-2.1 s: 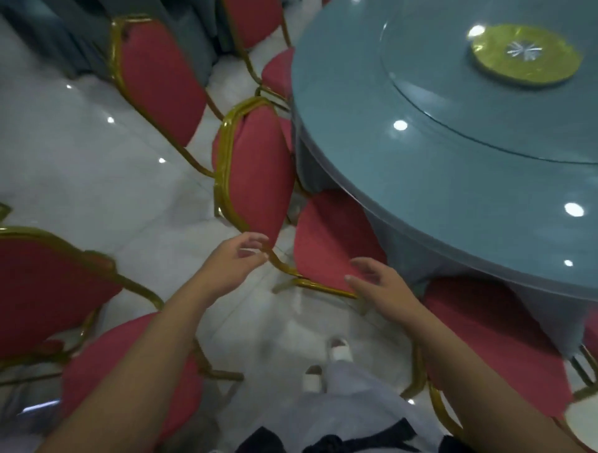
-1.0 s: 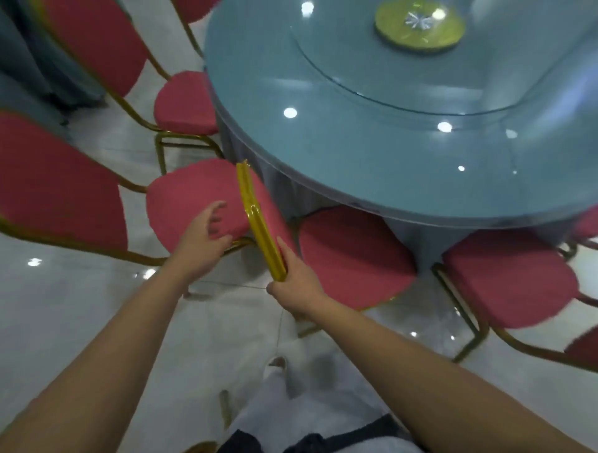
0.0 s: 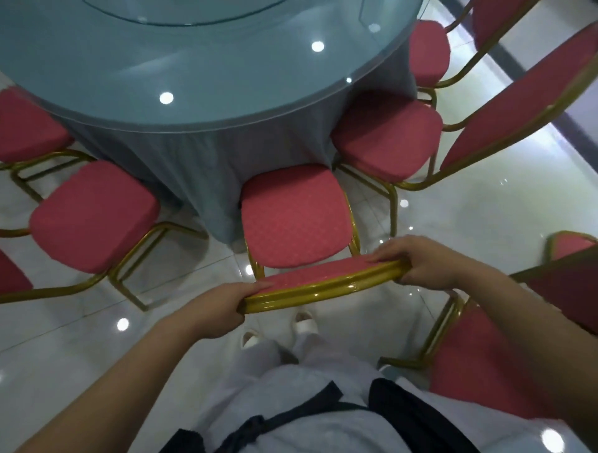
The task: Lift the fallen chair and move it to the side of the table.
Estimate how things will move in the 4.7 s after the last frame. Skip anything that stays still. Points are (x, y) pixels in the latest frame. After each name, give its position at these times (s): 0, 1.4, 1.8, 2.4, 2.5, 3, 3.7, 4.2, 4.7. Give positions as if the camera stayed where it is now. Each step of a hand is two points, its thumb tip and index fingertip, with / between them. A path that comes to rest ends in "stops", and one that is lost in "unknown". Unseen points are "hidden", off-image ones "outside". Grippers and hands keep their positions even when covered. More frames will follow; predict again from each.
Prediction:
red chair with gold frame: (304, 245) (292, 223) stops
red chair with gold frame: (70, 229) (70, 229) (70, 229) (70, 229) (70, 229) (74, 228) (100, 271) (136, 262) (161, 231)
left hand: (242, 308)/(279, 279) (236, 247)/(231, 218) (40, 266)/(14, 238) outside outside outside outside outside outside
right hand: (395, 280)/(367, 261) (287, 218)/(296, 183) (81, 252)/(92, 214) outside outside outside outside outside outside

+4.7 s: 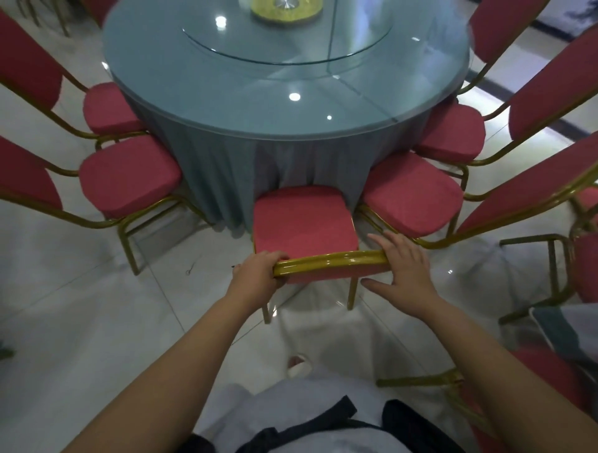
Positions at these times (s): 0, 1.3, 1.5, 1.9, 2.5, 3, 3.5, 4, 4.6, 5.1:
red chair with gold frame: (308, 239) (284, 237) stops
red chair with gold frame: (107, 180) (107, 180) (107, 180) (107, 180) (103, 172) (115, 226) (155, 211) (155, 203) stops
left hand: (286, 278)/(293, 264) outside outside outside outside outside outside outside outside outside
right hand: (363, 279)/(371, 235) outside outside outside outside outside outside/(6, 189) outside outside outside

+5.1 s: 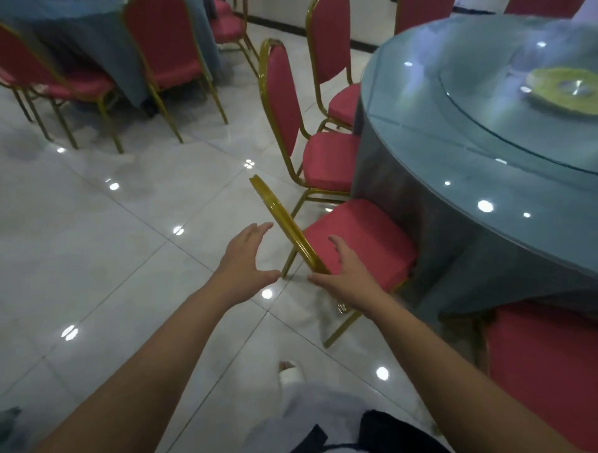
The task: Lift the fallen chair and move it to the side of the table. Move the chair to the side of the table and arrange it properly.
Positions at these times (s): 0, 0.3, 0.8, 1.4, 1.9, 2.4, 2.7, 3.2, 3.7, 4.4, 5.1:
red chair with gold frame: (341, 243) (341, 246) (341, 277) (372, 268) (380, 264) (380, 264) hidden hidden hidden hidden hidden
left hand: (281, 270)/(270, 221) (251, 234)/(250, 192) (248, 246)/(270, 234) (295, 239)/(311, 234) (408, 308)/(430, 267) outside outside unknown
right hand: (306, 276)/(324, 236) (306, 258)/(299, 242) (288, 315)/(280, 296) (298, 276)/(343, 256) (419, 360)/(455, 352) outside unknown

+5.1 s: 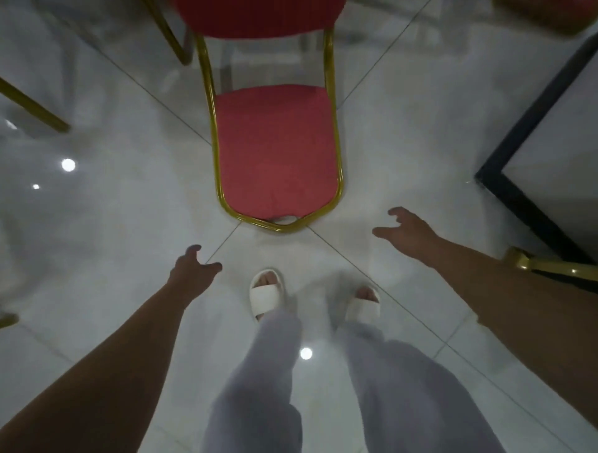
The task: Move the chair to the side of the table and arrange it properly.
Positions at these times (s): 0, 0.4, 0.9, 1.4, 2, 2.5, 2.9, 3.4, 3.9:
red chair with gold frame: (271, 103) (275, 114) (290, 120) hidden hidden (234, 61) stops
left hand: (223, 266)/(201, 248) (233, 192)/(217, 190) (227, 222)/(230, 226) unknown
right hand: (372, 231)/(389, 213) (322, 179)/(340, 177) (359, 196)/(367, 199) outside unknown

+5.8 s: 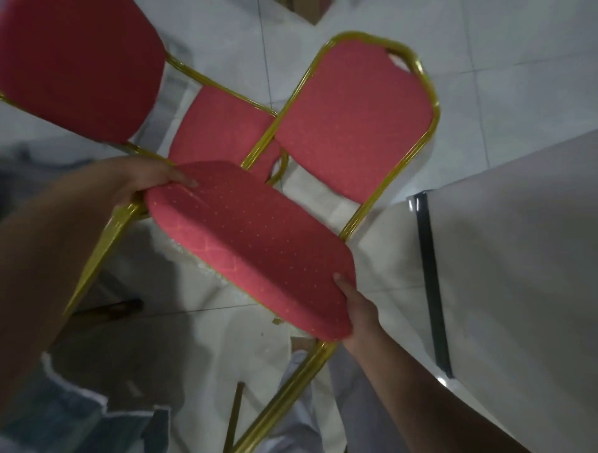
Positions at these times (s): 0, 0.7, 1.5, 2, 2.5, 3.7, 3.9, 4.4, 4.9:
red chair with gold frame: (285, 219) (210, 227) outside stops
left hand: (196, 190)/(188, 195) (111, 316)/(86, 296) outside unknown
right hand: (325, 277)/(327, 281) (225, 319)/(265, 289) unknown

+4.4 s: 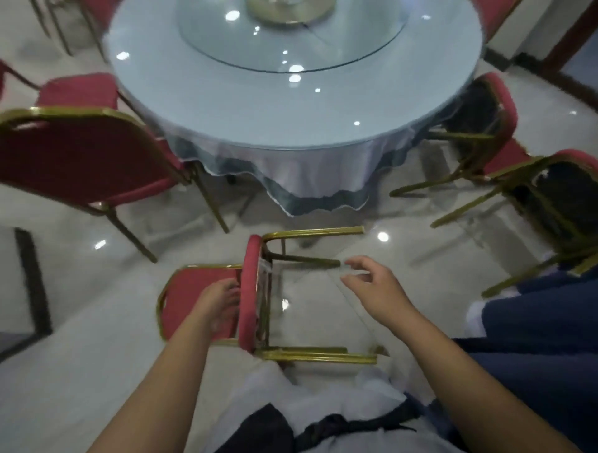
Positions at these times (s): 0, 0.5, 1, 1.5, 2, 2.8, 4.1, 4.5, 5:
red chair with gold frame: (248, 299) (248, 299) (248, 299) (249, 296) (266, 302) (206, 298) (218, 299) stops
left hand: (239, 283)/(244, 289) (228, 374)/(231, 377) (225, 390)/(228, 394) (230, 360)/(232, 363) (243, 326)/(257, 338) (179, 336)/(180, 352) (368, 289)/(344, 286) (453, 219)/(424, 212) (539, 172)/(517, 167)
right hand: (343, 271)/(343, 258) (305, 276)/(299, 262) (270, 260)/(270, 252) (239, 251)/(245, 244) (250, 255)/(259, 253) (193, 246)/(197, 235) (407, 257)/(396, 236) (499, 206)/(494, 191) (597, 183)/(596, 180)

